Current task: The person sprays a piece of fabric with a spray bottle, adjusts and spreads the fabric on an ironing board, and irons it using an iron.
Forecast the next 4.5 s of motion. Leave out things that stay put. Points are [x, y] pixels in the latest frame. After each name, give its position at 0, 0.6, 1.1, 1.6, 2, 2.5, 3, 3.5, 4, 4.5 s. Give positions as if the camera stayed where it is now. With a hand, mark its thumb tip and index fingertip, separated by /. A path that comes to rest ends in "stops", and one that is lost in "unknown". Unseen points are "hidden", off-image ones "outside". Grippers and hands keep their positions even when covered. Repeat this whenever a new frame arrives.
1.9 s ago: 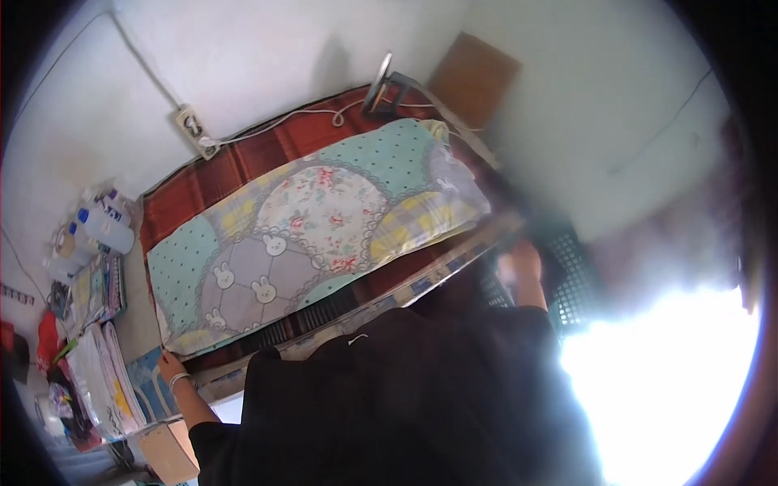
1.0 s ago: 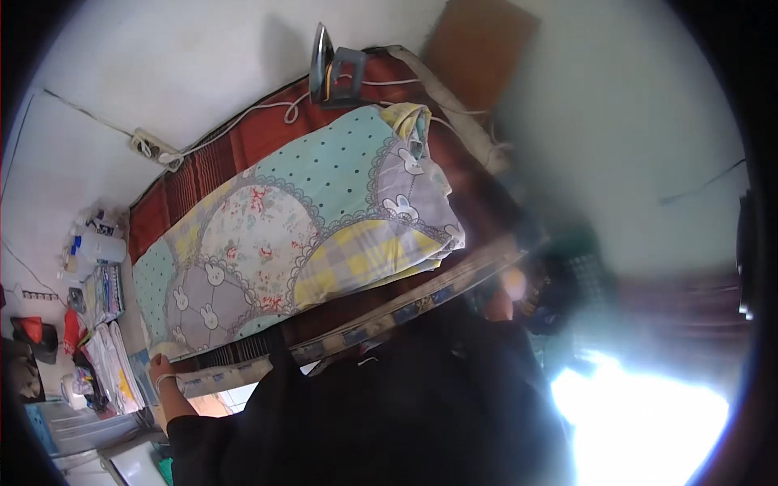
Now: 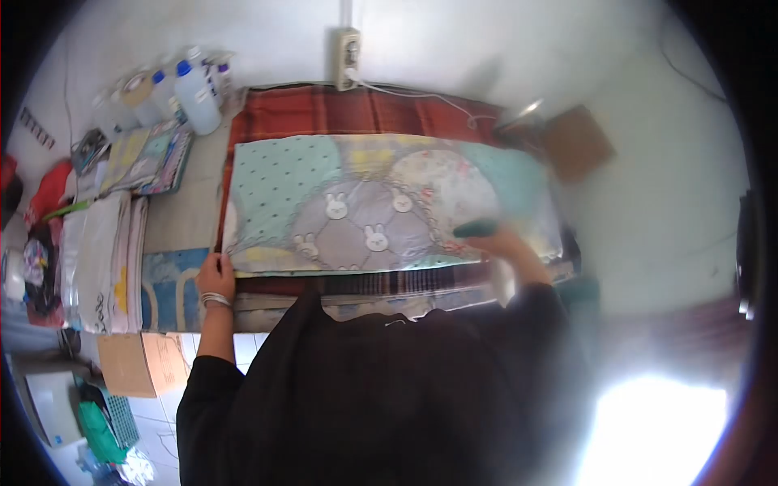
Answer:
pastel patchwork fabric with bunny print: [383, 207] [382, 196] [367, 196] [379, 202] [381, 207] [385, 203] [385, 203] [385, 203] [385, 203] [390, 189]
spray bottle with green trigger head: [498, 265] [309, 221] [321, 172] [379, 211] [414, 190] [465, 254] [538, 214] [575, 241] [599, 291] [540, 310]
left hand: [224, 255]/[219, 260] [224, 257]/[219, 249] [225, 258]/[223, 250] [226, 258]/[222, 251] [226, 259]/[226, 253] [227, 258]/[224, 250] [224, 260]/[219, 251] [268, 256]/[246, 245] [465, 239]/[467, 218] [543, 242]/[550, 230]
right hand: [467, 242]/[461, 232] [269, 219]/[272, 212] [284, 137]/[289, 136] [344, 177]/[344, 179] [388, 142]/[393, 140] [434, 203]/[432, 199] [525, 168]/[523, 169] [563, 203]/[560, 203] [609, 271]/[608, 270] [529, 336]/[530, 324]

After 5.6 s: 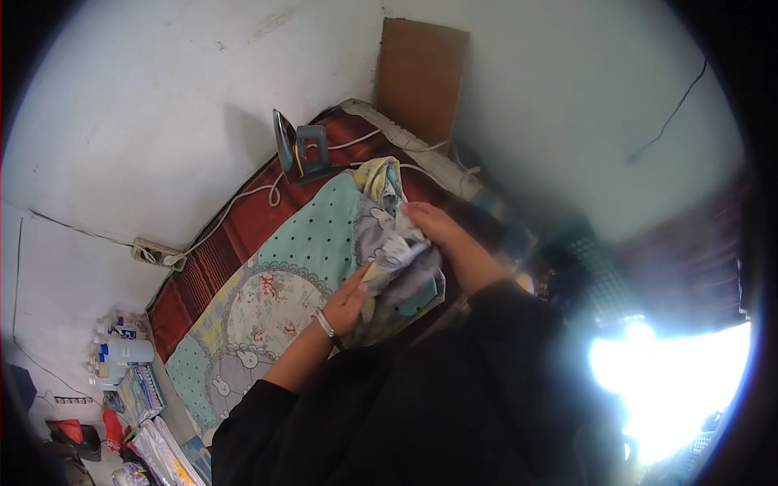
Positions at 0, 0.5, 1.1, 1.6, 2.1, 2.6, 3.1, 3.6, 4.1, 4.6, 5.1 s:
pastel patchwork fabric with bunny print: [304, 279] [309, 273] [329, 278] [328, 279] [333, 296] [330, 297] [323, 294] [316, 281] [314, 293] [319, 291] [322, 299]
left hand: [361, 282]/[373, 272] [309, 278]/[326, 262] [353, 223]/[335, 221] [309, 236]/[300, 228] [300, 222]/[293, 214] [291, 233]/[284, 224] [271, 232]/[261, 233] [238, 202]/[251, 202] [268, 202]/[261, 205] [260, 201]/[251, 204] [313, 234]/[279, 210]
right hand: [399, 207]/[396, 208] [407, 217]/[408, 195] [372, 236]/[377, 230] [364, 242]/[363, 228] [333, 285]/[327, 272] [308, 297]/[309, 276] [359, 194]/[356, 187] [348, 233]/[362, 222] [316, 240]/[313, 225] [331, 224]/[337, 204] [324, 256]/[321, 236]

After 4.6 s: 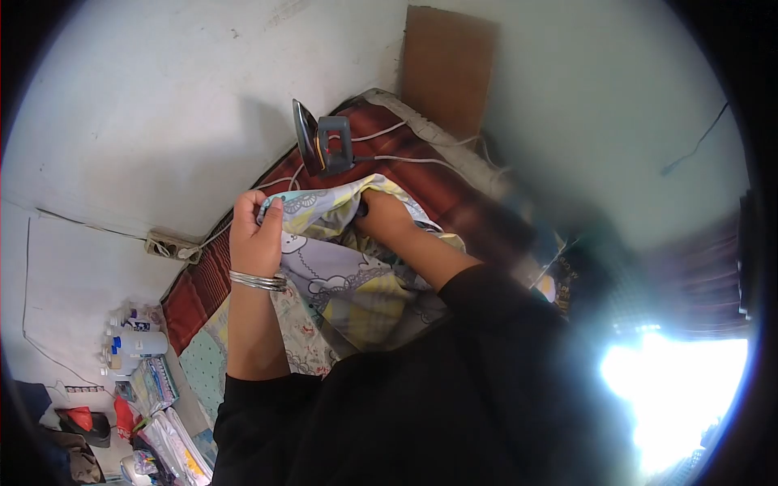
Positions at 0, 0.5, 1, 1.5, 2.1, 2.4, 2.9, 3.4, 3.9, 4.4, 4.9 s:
pastel patchwork fabric with bunny print: [338, 286] [344, 294] [340, 294] [326, 289] [322, 302] [325, 302] [320, 309] [320, 317] [322, 301] [335, 288] [335, 282]
left hand: [279, 200]/[270, 204] [336, 233]/[300, 207] [296, 214]/[284, 203] [267, 205]/[249, 189] [277, 239]/[259, 218] [292, 262]/[281, 230] [272, 268]/[265, 237] [239, 235]/[258, 227] [240, 209]/[259, 189] [248, 172]/[259, 161] [285, 171]/[293, 168]
right hand: [355, 222]/[361, 201] [347, 256]/[344, 235] [368, 258]/[376, 238] [365, 309]/[356, 292] [366, 312]/[360, 293] [369, 298]/[355, 270] [364, 295]/[350, 284] [301, 295]/[295, 284] [304, 305]/[300, 293] [411, 275]/[398, 244] [364, 210]/[363, 193]

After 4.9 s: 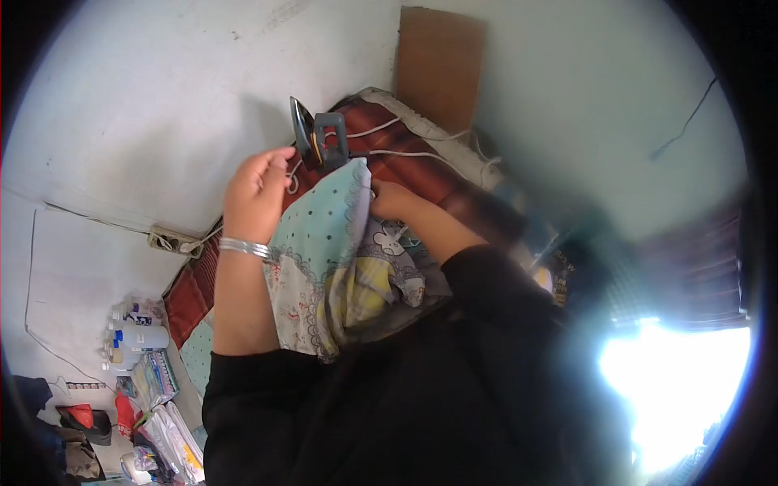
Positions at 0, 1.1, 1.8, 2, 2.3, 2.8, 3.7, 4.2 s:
pastel patchwork fabric with bunny print: [331, 270] [309, 288] [333, 314] [313, 304] [298, 313] [294, 303] [310, 283] [320, 264]
left hand: [280, 158]/[288, 156] [374, 333]/[369, 292] [329, 276]/[322, 247] [335, 279]/[327, 252] [375, 318]/[376, 282] [359, 308]/[368, 280] [395, 316]/[390, 302] [255, 196]/[255, 183]
right hand: [358, 200]/[357, 185] [391, 180]/[408, 194] [394, 210]/[390, 198] [452, 259]/[445, 249] [384, 213]/[368, 219] [384, 217]/[384, 210] [381, 204]/[378, 197] [386, 206]/[386, 193]

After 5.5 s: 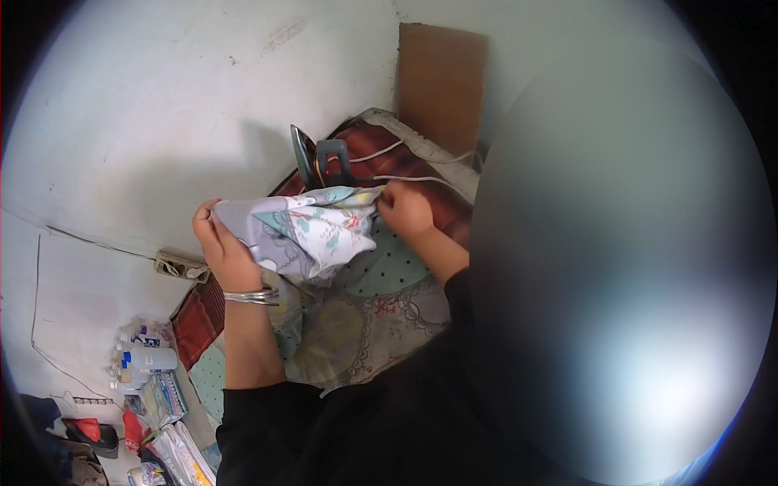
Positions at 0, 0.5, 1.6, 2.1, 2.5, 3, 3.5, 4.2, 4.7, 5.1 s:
pastel patchwork fabric with bunny print: [328, 286] [329, 290] [329, 296] [321, 321] [314, 328] [305, 332] [305, 338] [300, 338] [281, 340] [298, 328]
left hand: [217, 215]/[217, 203] [269, 240]/[264, 211] [372, 357]/[377, 326] [236, 430]/[229, 434] [222, 428]/[219, 429] [225, 432]/[225, 433] [221, 426]/[223, 431] [199, 381]/[200, 385] [189, 369]/[192, 371] [193, 375]/[190, 376]
right hand: [379, 202]/[388, 199] [357, 192]/[351, 186] [400, 188]/[390, 195] [439, 262]/[441, 240] [448, 269]/[461, 259] [453, 279]/[463, 274] [476, 285]/[482, 282] [379, 177]/[395, 169] [387, 171]/[402, 163] [389, 189]/[395, 176]

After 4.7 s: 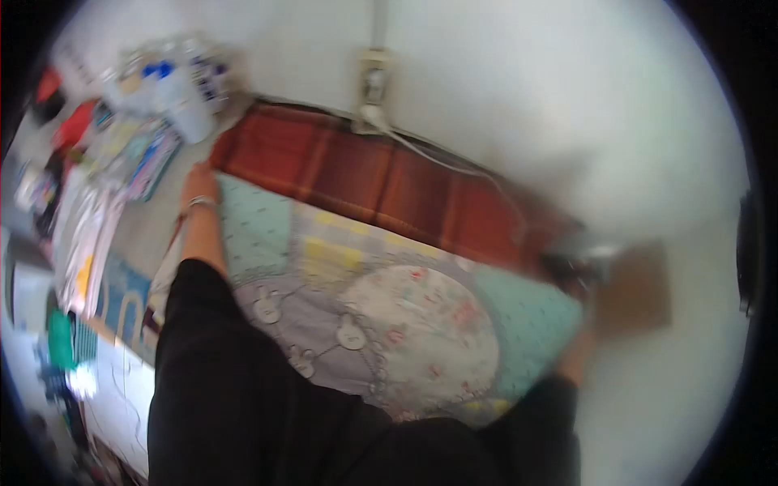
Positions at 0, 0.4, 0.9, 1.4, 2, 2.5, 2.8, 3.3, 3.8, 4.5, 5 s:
pastel patchwork fabric with bunny print: [389, 310] [420, 322] [420, 324] [473, 354] [511, 370] [543, 394] [542, 392] [537, 390] [536, 392] [500, 359] [498, 355]
left hand: [209, 168]/[206, 170] [203, 176]/[197, 171] [219, 231]/[213, 213] [471, 309]/[491, 295] [572, 348]/[579, 348] [598, 350]/[607, 349] [601, 342]/[608, 342] [617, 343]/[622, 342] [610, 349]/[619, 344] [513, 430]/[526, 423] [505, 444]/[531, 435]
right hand: [585, 315]/[586, 315] [577, 328]/[584, 323] [565, 331]/[570, 326] [598, 349]/[599, 333] [575, 352]/[577, 348] [603, 348]/[597, 335] [585, 357]/[591, 344] [597, 308]/[599, 297] [612, 293]/[613, 281] [570, 333]/[568, 325] [568, 326]/[571, 314]

